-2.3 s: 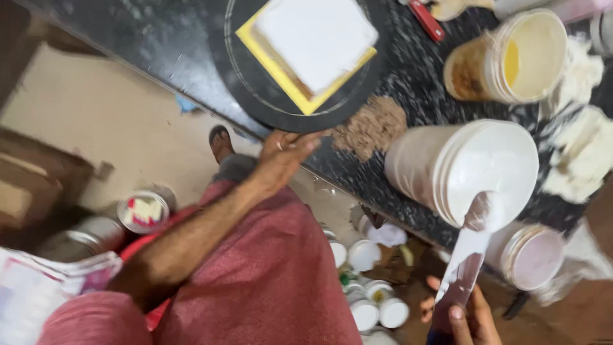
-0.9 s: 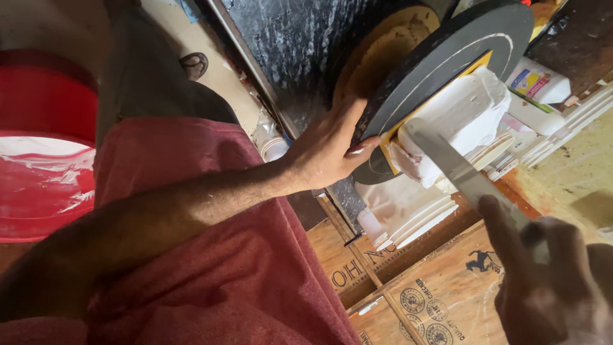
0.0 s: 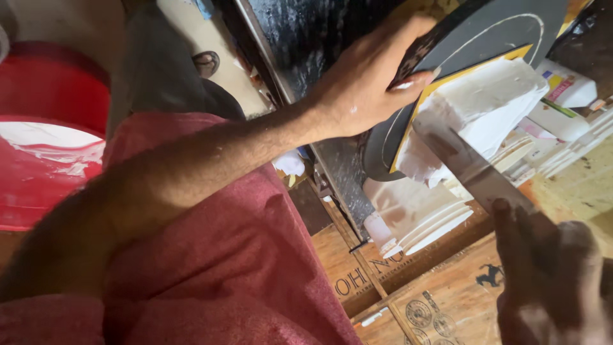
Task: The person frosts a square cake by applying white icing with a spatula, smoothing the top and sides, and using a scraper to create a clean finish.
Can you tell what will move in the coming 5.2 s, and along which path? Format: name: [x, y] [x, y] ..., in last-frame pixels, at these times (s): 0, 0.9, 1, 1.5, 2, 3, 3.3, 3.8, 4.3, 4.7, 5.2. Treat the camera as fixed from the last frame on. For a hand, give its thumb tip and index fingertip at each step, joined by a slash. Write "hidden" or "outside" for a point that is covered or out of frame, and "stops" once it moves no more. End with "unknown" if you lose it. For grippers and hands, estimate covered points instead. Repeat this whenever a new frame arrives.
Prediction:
black round cake turntable: [465, 77] [411, 61] [451, 39] [453, 56] [453, 56] [453, 56] [453, 56] [453, 56] [453, 56] [453, 56] [464, 20]
square white frosted cake on yellow board: [471, 117] [422, 63] [458, 42] [463, 51] [463, 51] [463, 51] [463, 51] [463, 51] [463, 51] [463, 51] [482, 14]
blue-handled icing spatula: [484, 182] [446, 258] [436, 264] [471, 280] [490, 247] stops
long black-handled palette knife: hidden hidden hidden hidden hidden [431, 301] [408, 242] [369, 245] [424, 192] [464, 231] [506, 171]
brown fibrous wiping rag: [366, 107] [366, 107] [366, 107] [366, 107] [366, 107] [399, 132] [409, 204] [428, 156] [466, 233] [469, 226] outside
white icing bucket: [420, 213] [420, 213] [420, 213] [461, 216] [451, 196] [445, 190] stops
left hand: [431, 78]/[430, 30] [348, 167]/[335, 136] [372, 178]/[365, 136] [464, 234]/[467, 202] [466, 221]/[475, 195] [382, 151]/[411, 130] [396, 216]/[410, 190] [415, 143]/[409, 132] [414, 196]/[406, 183] [395, 189]/[397, 149] [403, 16]/[393, 12]
right hand: [524, 250]/[498, 206] [408, 275]/[438, 270] [404, 282]/[432, 278] [455, 301]/[465, 290] [486, 270]/[509, 271] [403, 303]/[404, 295] [388, 266]/[380, 259] [355, 278]/[343, 278] [394, 216]/[388, 209] [420, 244]/[423, 236] [450, 222]/[485, 209]

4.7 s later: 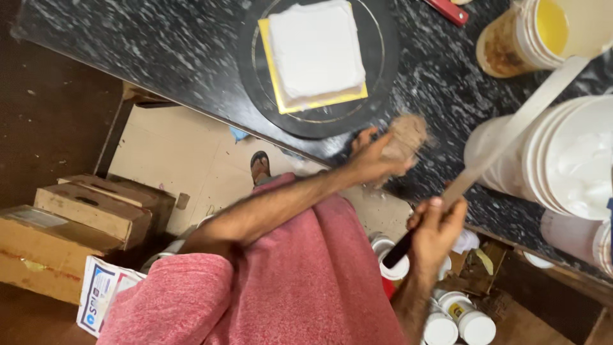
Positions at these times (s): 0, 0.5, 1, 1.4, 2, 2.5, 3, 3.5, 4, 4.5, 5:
black round cake turntable: [318, 59] [301, 45] [308, 46] [307, 48] [310, 49] [304, 50] [311, 48] [309, 47] [315, 47] [312, 43] [320, 41]
square white frosted cake on yellow board: [316, 53] [301, 37] [306, 38] [307, 43] [314, 46] [313, 47] [321, 44] [316, 40] [321, 40] [314, 33] [322, 31]
long black-handled palette knife: [484, 163] [367, 83] [340, 84] [369, 84] [335, 92] [377, 96] [327, 83] [369, 83] [319, 73] [531, 149] [509, 237]
brown fibrous wiping rag: [404, 142] [390, 132] stops
left hand: [402, 165]/[389, 134] [233, 73]/[246, 74] [232, 56]/[243, 56] [259, 101]/[259, 94] [263, 103]/[261, 92] [259, 105]/[258, 94] [265, 103]/[260, 90] [256, 94]/[255, 87] [262, 96]/[262, 86] [265, 103]/[261, 89] [269, 101]/[267, 92]
right hand: [431, 199]/[436, 190] [370, 146]/[379, 117] [348, 141]/[350, 114] [362, 141]/[369, 114] [343, 150]/[347, 124] [375, 150]/[384, 124] [337, 143]/[340, 118] [368, 140]/[376, 113] [329, 133]/[332, 104] [479, 180]/[510, 160] [451, 279]/[487, 261]

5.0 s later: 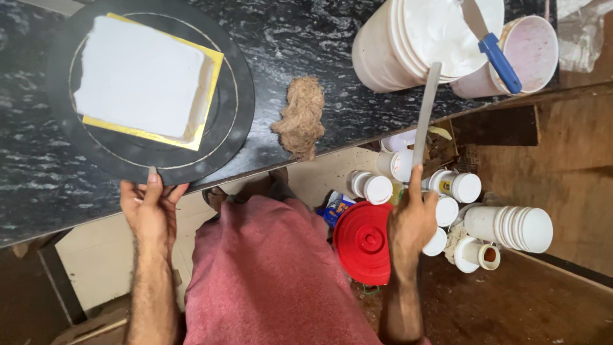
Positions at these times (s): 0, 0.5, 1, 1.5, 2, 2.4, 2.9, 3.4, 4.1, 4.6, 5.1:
square white frosted cake on yellow board: [146, 79] [163, 77] [157, 82] [157, 79] [159, 83] [160, 84] [159, 84] [157, 84] [158, 84] [159, 86] [161, 88]
long black-handled palette knife: [421, 139] [276, 99] [192, 83] [165, 111] [201, 88] [184, 111] [189, 85] [154, 115] [180, 82] [178, 100] [169, 124]
left hand: [151, 175]/[143, 168] [113, 151]/[124, 146] [97, 148]/[110, 149] [98, 144]/[111, 146] [96, 145]/[108, 146] stops
right hand: [406, 201]/[420, 169] [308, 165]/[301, 136] [237, 130]/[220, 103] [213, 148]/[197, 123] [241, 137]/[223, 110] [234, 152]/[214, 129] [231, 133]/[212, 107] [210, 152]/[184, 126] [224, 120]/[204, 93] [230, 148]/[208, 124] [227, 163]/[207, 140]

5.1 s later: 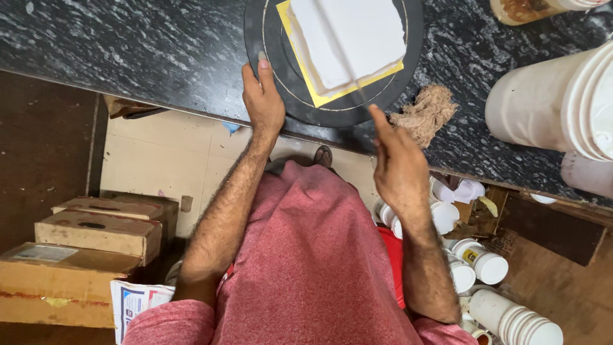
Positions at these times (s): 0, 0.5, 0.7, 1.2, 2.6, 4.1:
black round cake turntable: [333, 40] [335, 33] [346, 33] [322, 34] [315, 60] [331, 57]
square white frosted cake on yellow board: [347, 38] [341, 34] [352, 29] [329, 33] [324, 55] [340, 42]
long black-handled palette knife: [352, 77] [523, 112] outside [520, 193] [562, 140] [349, 120]
left hand: [264, 61]/[267, 62] [269, 65]/[270, 68] [279, 65]/[280, 61] [268, 82]/[250, 81] [250, 85]/[246, 85] [262, 66]/[255, 52]
right hand: [379, 139]/[375, 108] [486, 186]/[502, 157] [568, 202]/[608, 185] [496, 244]/[516, 223] [510, 182]/[541, 163] [389, 164]/[369, 138]

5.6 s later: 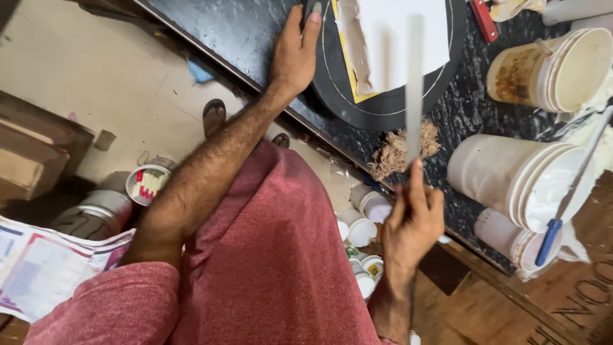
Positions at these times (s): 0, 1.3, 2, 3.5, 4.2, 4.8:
black round cake turntable: [388, 53] [351, 26] [369, 50] [353, 11] [344, 17] [344, 17]
square white frosted cake on yellow board: [397, 40] [352, 15] [379, 34] [360, 3] [355, 6] [355, 6]
long black-handled palette knife: [414, 129] [494, 235] [404, 136] [467, 229] [477, 236] [377, 229]
brown fibrous wiping rag: [402, 150] [402, 150] [402, 150] [402, 150] [392, 163] [396, 205]
left hand: [314, 17]/[312, 10] outside outside [302, 113]/[304, 112] [377, 199]/[426, 175] [405, 229]/[417, 189]
right hand: [403, 184]/[422, 161] [465, 261]/[497, 258] [389, 185]/[410, 165] [450, 262]/[480, 260] [462, 269]/[490, 266] [391, 256]/[392, 246]

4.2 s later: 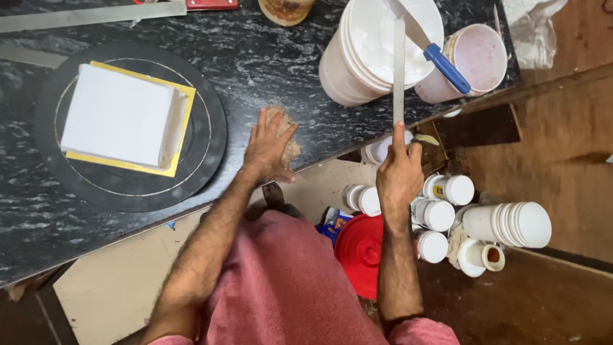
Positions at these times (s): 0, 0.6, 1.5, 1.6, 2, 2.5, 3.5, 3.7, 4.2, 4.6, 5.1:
black round cake turntable: [130, 127] [130, 127] [130, 127] [130, 127] [130, 127] [130, 127] [130, 127] [130, 127] [130, 127] [130, 127] [109, 120]
square white frosted cake on yellow board: [123, 117] [123, 117] [123, 117] [123, 117] [123, 117] [123, 117] [123, 117] [123, 117] [123, 117] [123, 117] [96, 113]
long black-handled palette knife: [398, 101] [345, 183] [262, 132] [255, 123] stops
brown fibrous wiping rag: [282, 142] [318, 161] [173, 230] [142, 236] [5, 198] [7, 180] [10, 195] [15, 211] [99, 249] [67, 274] outside
cream plastic icing scraper: hidden hidden hidden hidden hidden hidden [242, 85] [248, 117] [136, 222] [63, 265] [175, 125]
left hand: [290, 180]/[294, 125] [323, 176]/[302, 140] [152, 215]/[142, 211] [111, 225]/[98, 223] [20, 192]/outside [11, 176]/outside [34, 188]/outside [50, 214]/outside [93, 252]/[69, 234] [51, 264]/[47, 259] [32, 190]/[5, 185]
right hand: [390, 150]/[398, 124] [344, 202]/[342, 192] [268, 165]/[260, 144] [254, 150]/[244, 131] [215, 115]/[208, 97] outside [256, 67]/[264, 72] [260, 122]/[272, 108] [157, 231]/[159, 223] [88, 278]/[103, 272] [203, 142]/[186, 136]

